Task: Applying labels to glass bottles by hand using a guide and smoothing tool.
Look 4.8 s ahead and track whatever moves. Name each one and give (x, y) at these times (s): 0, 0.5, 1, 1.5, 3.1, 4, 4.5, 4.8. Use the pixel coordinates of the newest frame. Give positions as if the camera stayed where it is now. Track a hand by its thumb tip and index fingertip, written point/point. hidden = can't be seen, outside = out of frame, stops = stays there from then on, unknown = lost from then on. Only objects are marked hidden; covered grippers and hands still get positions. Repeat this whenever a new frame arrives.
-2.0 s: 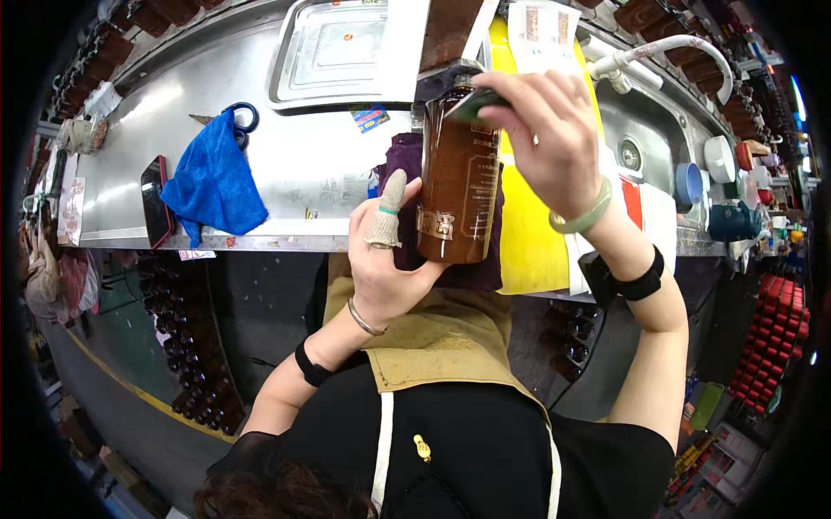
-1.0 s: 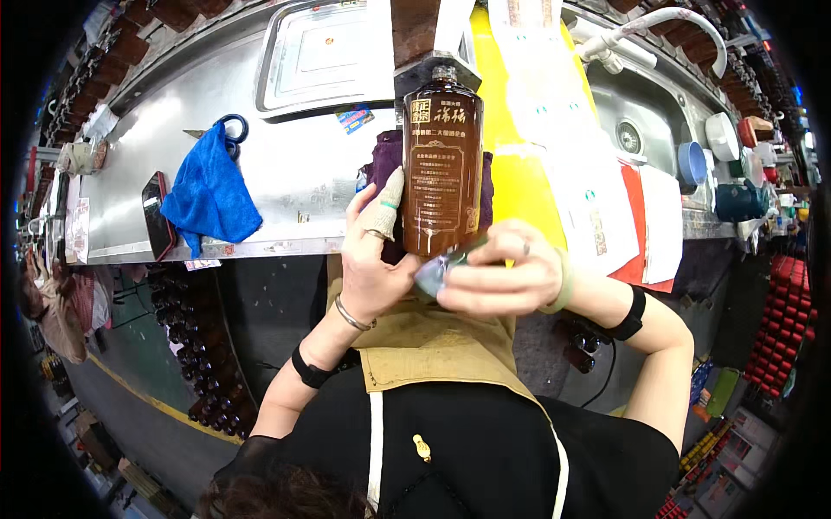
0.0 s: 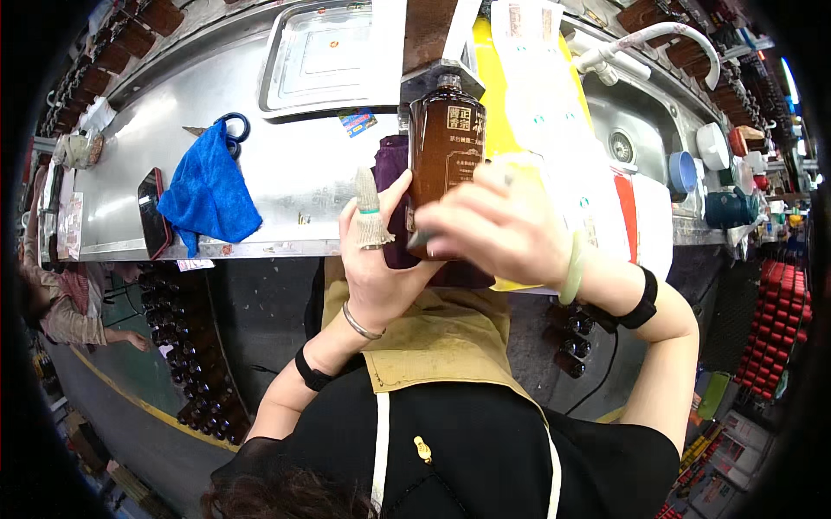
brown glass bottle: (448, 166) (445, 176) (446, 173) (506, 276) (560, 359) hidden hidden hidden
brown glass bottle: hidden hidden hidden hidden hidden outside outside (292, 126)
dark green scraper: (422, 239) (427, 178) (535, 170) (600, 172) hidden hidden (639, 269) (528, 238)
left hand: (440, 244)/(412, 184) (432, 250)/(380, 173) (380, 149)/(393, 127) (502, 278)/(500, 210) (196, 222)/(194, 200) outside outside (238, 82)/(284, 63)
right hand: (444, 243)/(437, 222) (440, 180)/(437, 156) (546, 172)/(549, 133) (551, 160)/(551, 154) (554, 365)/(552, 373) (608, 354)/(612, 353) (631, 244)/(636, 234) (476, 235)/(488, 190)

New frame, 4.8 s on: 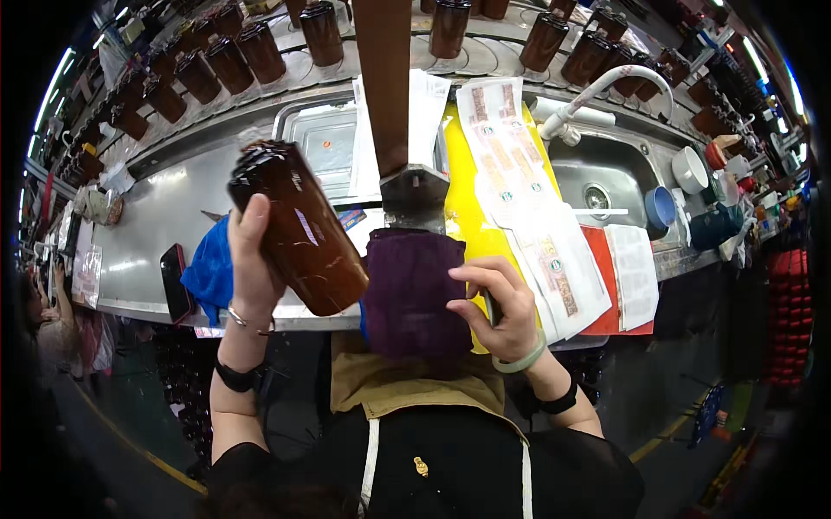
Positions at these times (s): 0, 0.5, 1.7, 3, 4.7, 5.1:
brown glass bottle: (299, 227) (420, 273) (422, 261) stops
dark green scraper: (493, 306) (465, 316) (498, 309) hidden hidden hidden
white backing sheet: (422, 117) (422, 117) (422, 117) (422, 117) (375, 119) (376, 114)
left hand: (255, 192)/(288, 173) (406, 215)/(420, 227) (422, 317)/(396, 261) (372, 275)/(352, 228) (375, 176)/(381, 173) (385, 185)/(394, 176)
right hand: (451, 308)/(455, 272) (424, 334)/(456, 252) (467, 323)/(454, 268) (406, 172)/(400, 161) (401, 169)/(402, 166) (414, 175)/(413, 172)

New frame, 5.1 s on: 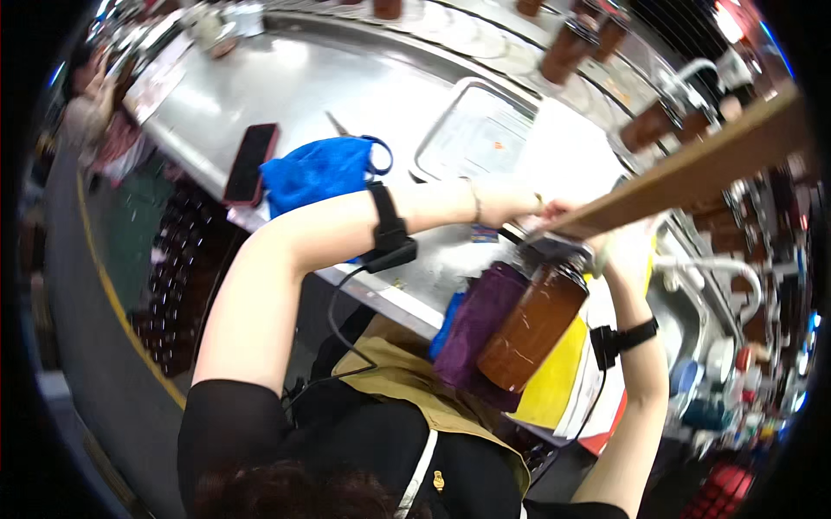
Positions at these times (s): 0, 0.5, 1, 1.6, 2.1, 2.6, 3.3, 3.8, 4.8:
dark green scraper: hidden hidden hidden hidden (626, 160) hidden hidden hidden (580, 391)
clear label with gold print: hidden hidden hidden (569, 140) (518, 113) (496, 122) (442, 173) (478, 253) (552, 359)
white backing sheet: (565, 158) (581, 159) (582, 149) (588, 140) (576, 145) (641, 94) (676, 477) hidden hidden
left hand: (517, 216)/(528, 213) (542, 226)/(549, 207) (558, 194)/(555, 170) (557, 152)/(552, 147) (521, 117)/(519, 116) (503, 145)/(502, 132) (438, 171)/(445, 155) (470, 241)/(481, 211) (488, 402)/(534, 363)
right hand: (546, 226)/(544, 221) (557, 223)/(559, 224) (589, 184)/(597, 186) (591, 166)/(618, 144) (599, 149)/(601, 153) (689, 114)/(690, 108) outside/(660, 517) (615, 444)/(613, 441) (574, 354)/(565, 340)

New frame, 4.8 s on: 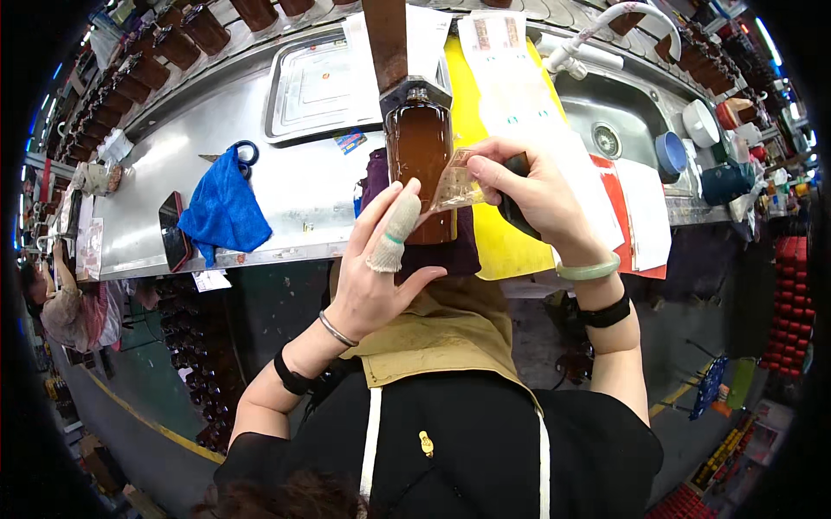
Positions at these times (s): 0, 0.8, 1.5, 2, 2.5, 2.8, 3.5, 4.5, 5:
dark green scraper: (515, 197) hidden hidden hidden (481, 147) (476, 160) stops
clear label with gold print: (454, 184) (590, 111) (534, 110) (431, 163) stops
left hand: (440, 270)/(422, 193) (426, 237)/(382, 162) (434, 245)/(381, 155) (434, 191)/(387, 146) (432, 195)/(394, 155) (430, 195)/(398, 156) (433, 214)/(392, 161) (440, 225)/(388, 164) (417, 208)/(383, 165)
right hand: (470, 164)/(458, 161) (606, 101)/(608, 98) (562, 89)/(558, 79) (427, 113)/(433, 101) (434, 112)/(456, 123) (428, 128)/(455, 132) (428, 128)/(450, 132) (428, 131)/(448, 131) (428, 124)/(447, 130)

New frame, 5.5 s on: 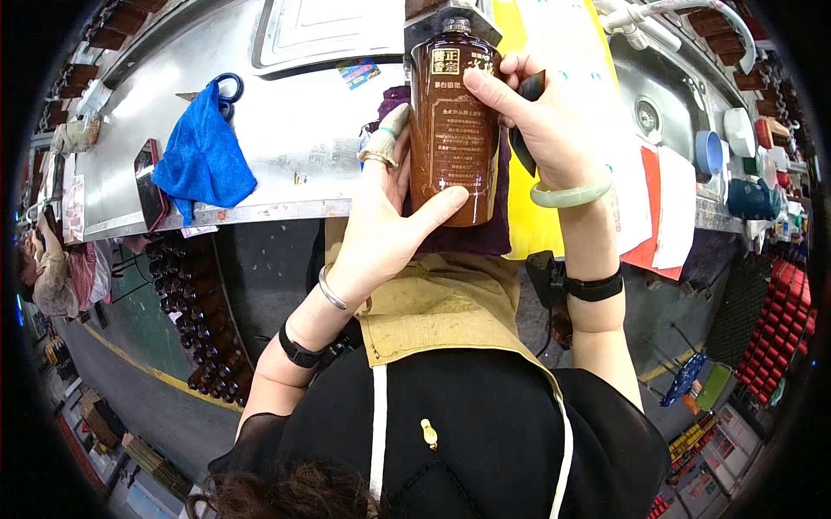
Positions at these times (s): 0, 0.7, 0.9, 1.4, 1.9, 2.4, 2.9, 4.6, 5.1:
dark green scraper: (526, 123) (550, 86) (531, 81) (524, 70) (525, 71) (433, 133) (487, 132) (481, 236) (447, 245)
left hand: (464, 195)/(408, 108) (466, 194)/(404, 108) (468, 194)/(407, 108) (465, 191)/(408, 108) (465, 191)/(409, 109) (466, 195)/(407, 112) (403, 196)/(432, 93) (430, 279)/(439, 157) (435, 218)/(404, 146)
right hand: (466, 80)/(486, 76) (523, 42)/(513, 24) (471, 63)/(484, 47) (459, 75)/(481, 43) (456, 76)/(485, 44) (469, 111)/(437, 92) (505, 154)/(496, 134) (511, 226)/(500, 228) (484, 239)/(460, 238)

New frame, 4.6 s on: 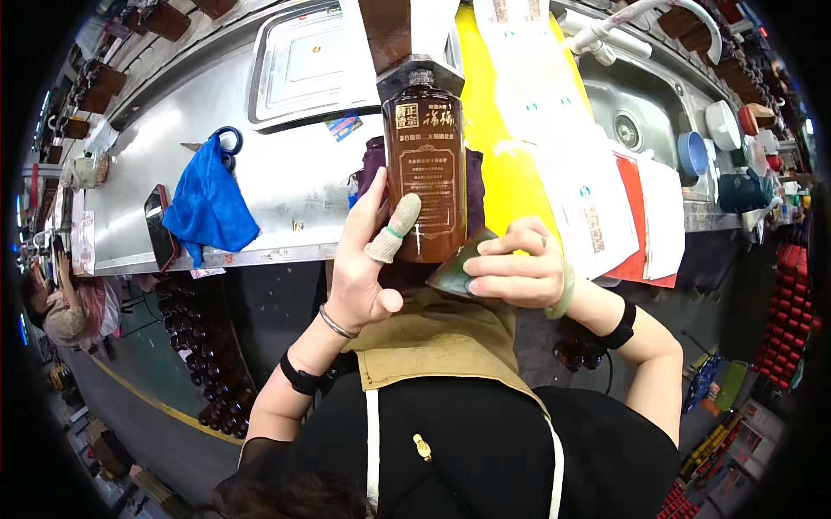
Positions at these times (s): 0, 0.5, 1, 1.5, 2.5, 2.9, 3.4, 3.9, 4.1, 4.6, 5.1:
dark green scraper: (461, 269) (427, 279) (425, 211) (422, 141) (496, 87) (529, 66) (554, 188) (589, 158) (601, 147) (626, 125) hidden
left hand: (411, 309)/(417, 200) (422, 255)/(386, 192) (427, 255)/(366, 193) (412, 252)/(392, 193) (411, 247)/(393, 191) (437, 238)/(438, 195) (418, 243)/(396, 184) (412, 243)/(395, 185) (413, 243)/(390, 182) (419, 245)/(402, 186) (403, 242)/(398, 187)
right hand: (489, 257)/(477, 259) (462, 271)/(437, 272) (414, 257)/(388, 243) (453, 139)/(436, 118) (457, 241)/(425, 242) (543, 66)/(550, 41) (526, 179)/(553, 177) (585, 133)/(598, 138) (601, 129)/(606, 133) (602, 127)/(603, 135) (648, 209)/(657, 209)

